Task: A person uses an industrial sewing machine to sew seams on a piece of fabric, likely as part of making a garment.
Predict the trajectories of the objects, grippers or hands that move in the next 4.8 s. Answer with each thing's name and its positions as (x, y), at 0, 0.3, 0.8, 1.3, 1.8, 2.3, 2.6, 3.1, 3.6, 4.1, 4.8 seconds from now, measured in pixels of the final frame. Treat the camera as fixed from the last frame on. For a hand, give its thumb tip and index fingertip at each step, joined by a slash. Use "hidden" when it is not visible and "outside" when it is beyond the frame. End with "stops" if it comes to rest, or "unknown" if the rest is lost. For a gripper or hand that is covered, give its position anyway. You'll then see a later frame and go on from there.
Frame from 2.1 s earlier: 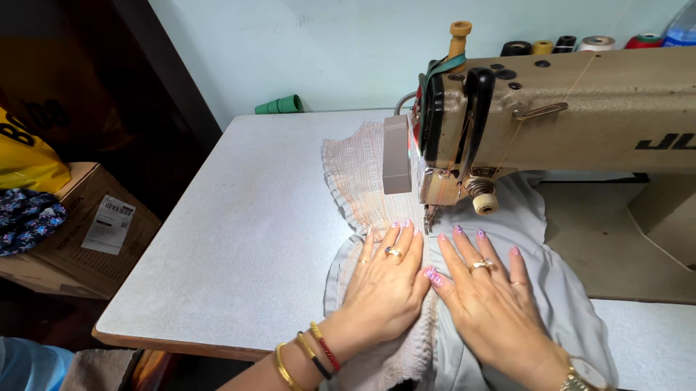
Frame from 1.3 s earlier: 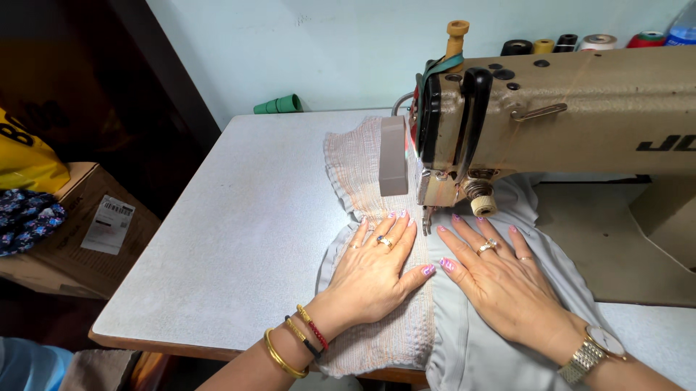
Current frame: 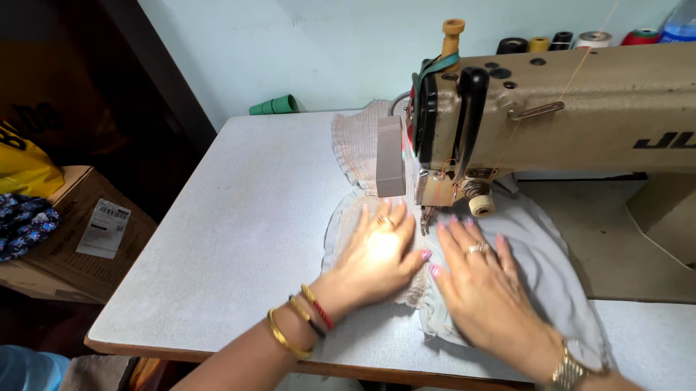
light gray garment with smocked panel: (428, 234) (427, 231) (426, 227) (421, 215) (416, 208) (412, 197) (411, 188) (409, 178) (365, 176) (306, 292) (406, 336)
left hand: (427, 252)/(413, 218) (423, 276)/(415, 229) (425, 288)/(413, 218) (425, 266)/(413, 203) (422, 246)/(407, 197) (418, 233)/(410, 187) (419, 222)/(411, 178) (396, 164)/(388, 131) (373, 178)/(350, 164) (390, 338)/(347, 352) (434, 310)/(417, 239)
right hand: (434, 270)/(438, 226) (449, 290)/(442, 244) (451, 275)/(443, 232) (450, 249)/(440, 214) (446, 227)/(442, 215) (430, 208)/(445, 212) (438, 201)/(458, 214) (448, 205)/(472, 222) (453, 217)/(471, 224) (438, 254)/(451, 178) (437, 294)/(449, 245)

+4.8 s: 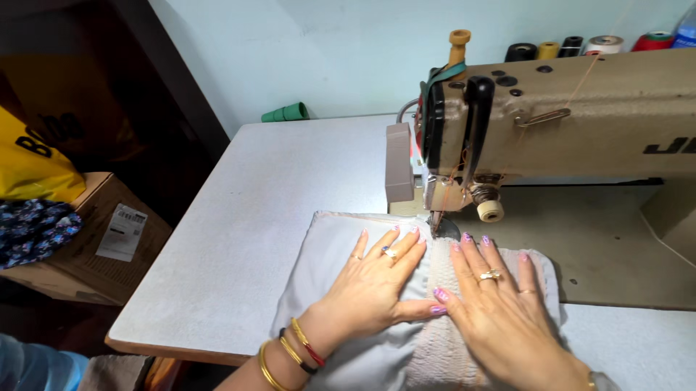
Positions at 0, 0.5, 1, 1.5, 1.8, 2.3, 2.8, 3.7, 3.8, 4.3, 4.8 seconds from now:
light gray garment with smocked panel: (413, 339) (437, 348) (443, 340) (445, 324) (443, 315) (442, 302) (444, 304) (447, 303) (447, 300) (448, 287) (445, 274)
left hand: (441, 313)/(423, 243) (461, 312)/(424, 246) (452, 304)/(421, 237) (445, 278)/(423, 216) (438, 262)/(425, 203) (439, 239)/(425, 187) (438, 257)/(429, 228) (430, 274)/(424, 237) (430, 271)/(426, 234) (424, 250)/(426, 217) (418, 234)/(428, 207)
right hand: (444, 298)/(456, 249) (459, 298)/(458, 247) (461, 288)/(456, 239) (460, 260)/(456, 218) (456, 243)/(451, 205) (432, 215)/(449, 204) (453, 254)/(457, 222) (463, 257)/(463, 221) (462, 253)/(462, 218) (460, 231)/(461, 215) (452, 219)/(458, 211)

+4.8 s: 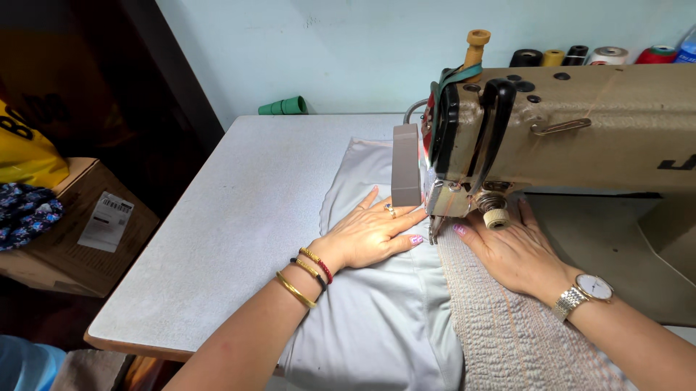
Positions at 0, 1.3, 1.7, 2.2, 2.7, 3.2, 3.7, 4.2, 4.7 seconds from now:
light gray garment with smocked panel: (446, 280) (440, 275) (439, 275) (440, 268) (440, 260) (439, 255) (436, 251) (431, 248) (429, 249)
left hand: (421, 238)/(430, 210) (431, 296)/(427, 255) (424, 292)/(425, 254) (421, 276)/(424, 242) (419, 261)/(424, 228) (419, 246)/(425, 216) (416, 231)/(429, 208) (418, 211)/(427, 199) (424, 263)/(424, 236)
right hand: (456, 224)/(461, 216) (454, 293)/(459, 249) (458, 293)/(460, 248) (462, 279)/(460, 235) (460, 265)/(460, 225) (460, 253)/(457, 216) (460, 238)/(457, 219) (441, 216)/(455, 221) (451, 258)/(448, 227)

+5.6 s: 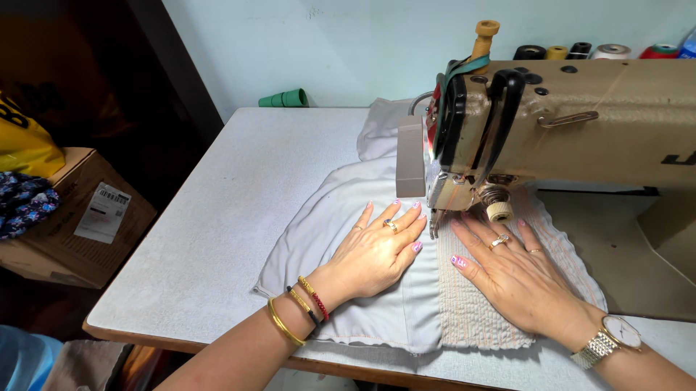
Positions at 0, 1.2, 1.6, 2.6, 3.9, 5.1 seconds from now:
light gray garment with smocked panel: (431, 241) (421, 219) (418, 212) (418, 204) (390, 170) (340, 285)
left hand: (417, 247)/(423, 220) (416, 204)/(422, 205) (415, 195)/(420, 183) (417, 239)/(424, 216) (419, 191)/(413, 176) (391, 332)/(382, 349)
right hand: (461, 266)/(454, 226) (460, 226)/(451, 197) (453, 204)/(471, 218) (454, 242)/(452, 216) (444, 204)/(465, 229) (459, 285)/(477, 281)

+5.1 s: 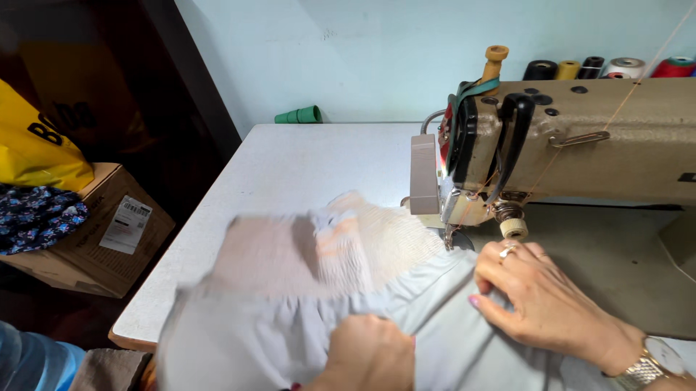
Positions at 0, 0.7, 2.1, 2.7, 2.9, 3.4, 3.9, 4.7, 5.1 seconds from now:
light gray garment with smocked panel: (353, 299) (441, 342) (450, 332) (455, 323) (454, 318) (458, 317) (456, 323) (452, 314) (450, 308)
left hand: (405, 347)/(396, 365) (447, 315)/(452, 270) (463, 292)/(438, 236) (462, 269)/(437, 220) (462, 262)/(437, 216) (467, 271)/(433, 216) (469, 306)/(442, 247) (465, 282)/(439, 227) (464, 270)/(438, 221)
right hand: (473, 301)/(491, 297) (477, 316)/(478, 268) (496, 275)/(483, 238) (491, 255)/(483, 223) (489, 245)/(478, 221) (494, 239)/(494, 237) (488, 299)/(480, 261) (488, 272)/(480, 237) (485, 257)/(477, 227)

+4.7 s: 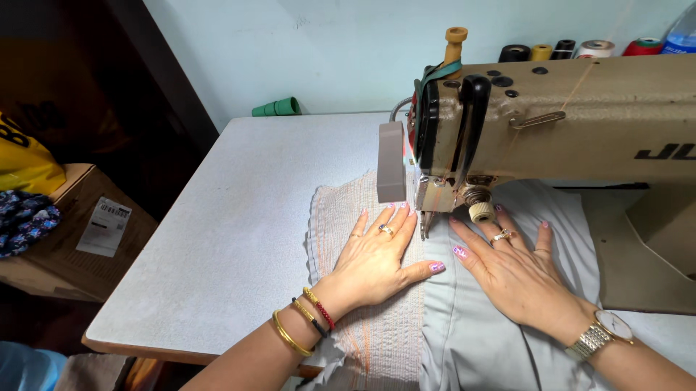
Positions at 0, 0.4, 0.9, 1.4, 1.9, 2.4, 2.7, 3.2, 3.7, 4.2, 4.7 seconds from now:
light gray garment with smocked panel: (428, 299) (427, 294) (426, 289) (436, 295) (433, 303) (430, 298) (430, 292) (430, 283) (427, 269) stops
left hand: (439, 267)/(415, 213) (438, 255)/(414, 208) (444, 241)/(411, 198) (437, 281)/(421, 240) (437, 290)/(411, 241) (441, 283)/(408, 231) (441, 274)/(408, 224) (440, 260)/(406, 212) (437, 236)/(406, 198) (427, 248)/(412, 213) (434, 291)/(409, 238)
right hand: (463, 256)/(455, 222) (460, 242)/(453, 212) (443, 213)/(448, 205) (449, 286)/(447, 240) (464, 281)/(461, 238) (465, 265)/(460, 226) (465, 253)/(461, 217) (464, 239)/(459, 211) (449, 212)/(453, 198) (457, 236)/(450, 214) (465, 291)/(447, 253)

